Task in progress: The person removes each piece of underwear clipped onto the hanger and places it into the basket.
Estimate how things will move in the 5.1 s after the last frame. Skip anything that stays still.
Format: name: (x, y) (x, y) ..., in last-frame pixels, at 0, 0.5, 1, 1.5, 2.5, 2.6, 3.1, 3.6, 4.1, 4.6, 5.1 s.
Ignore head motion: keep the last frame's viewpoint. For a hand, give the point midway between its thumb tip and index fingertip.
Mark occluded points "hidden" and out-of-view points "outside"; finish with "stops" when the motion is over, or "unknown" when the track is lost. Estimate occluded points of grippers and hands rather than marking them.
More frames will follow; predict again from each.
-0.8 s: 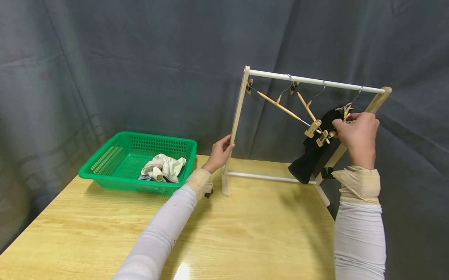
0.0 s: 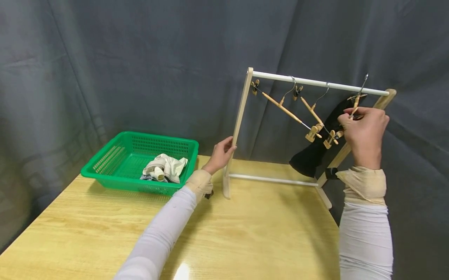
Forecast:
black underwear: (321, 143) (326, 136) (337, 132) (341, 135) (312, 160) (309, 161) (305, 197) (296, 200) (288, 215) (272, 220) (246, 214)
wooden clip hanger: (356, 105) (363, 101) (370, 104) (374, 114) (341, 147) (337, 150) (322, 165) (311, 174) (296, 186) (273, 186) (247, 187)
left hand: (237, 142) (238, 142) (238, 142) (238, 142) (238, 141) (238, 141) (238, 141) (238, 142) (236, 146) (235, 154) (218, 155)
right hand: (352, 112) (359, 109) (368, 114) (373, 126) (346, 159) (341, 163) (328, 182) (317, 197) (307, 213) (289, 221) (269, 223)

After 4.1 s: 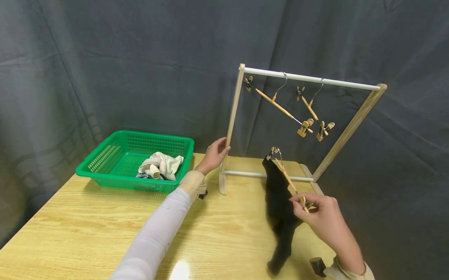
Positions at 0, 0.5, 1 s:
black underwear: (281, 208) (265, 213) (240, 208)
wooden clip hanger: (288, 179) (265, 180) (240, 182)
left hand: (230, 143) (230, 150) (212, 151)
right hand: (298, 205) (281, 213) (261, 215)

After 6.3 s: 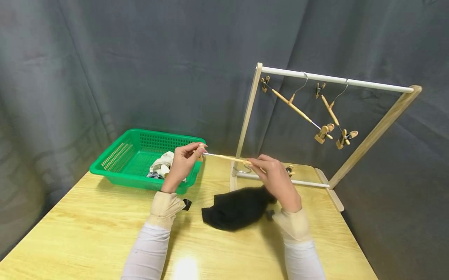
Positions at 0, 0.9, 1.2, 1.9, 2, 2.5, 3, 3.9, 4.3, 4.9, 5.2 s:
wooden clip hanger: (240, 160) (237, 162) (236, 163) (234, 165) (234, 164) (230, 161) stops
left hand: (206, 148) (228, 161) (230, 167) (228, 166) (228, 166) (223, 163) stops
right hand: (252, 165) (246, 169) (246, 170) (266, 159) (273, 157) (274, 162) (274, 164) stops

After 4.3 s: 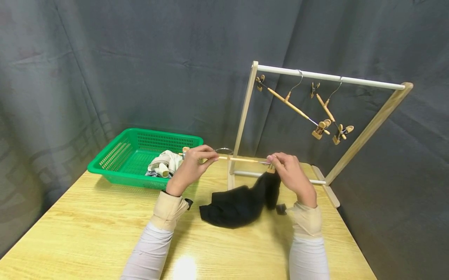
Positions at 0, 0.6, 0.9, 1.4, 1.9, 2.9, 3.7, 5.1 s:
black underwear: (240, 204) (240, 205) (241, 209) (241, 209) (241, 209) (241, 209) (248, 209) (245, 216)
wooden clip hanger: (229, 159) (229, 157) (229, 157) (229, 157) (230, 158) (236, 162) (250, 160) (256, 160)
left hand: (220, 161) (220, 161) (220, 160) (220, 160) (222, 160) (231, 163) (247, 206) (243, 205)
right hand: (271, 160) (272, 160) (274, 160) (273, 161) (271, 158) (245, 166) (256, 164) (260, 164)

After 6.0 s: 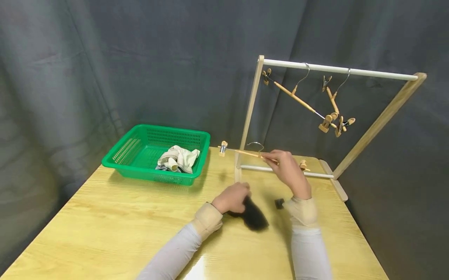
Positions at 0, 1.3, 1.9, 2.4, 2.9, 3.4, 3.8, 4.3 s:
black underwear: (250, 213) (233, 200) (221, 189) (216, 184) (209, 174) (202, 167) (196, 163) (186, 157)
wooden clip hanger: (261, 156) (276, 168) (289, 172) (299, 173) (313, 171) (327, 162) (338, 154) (348, 147)
left hand: (246, 208) (232, 192) (222, 180) (217, 175) (209, 166) (203, 157) (196, 152) (186, 146)
right hand: (265, 160) (281, 172) (295, 175) (306, 176) (320, 174) (334, 167) (345, 157) (357, 150)

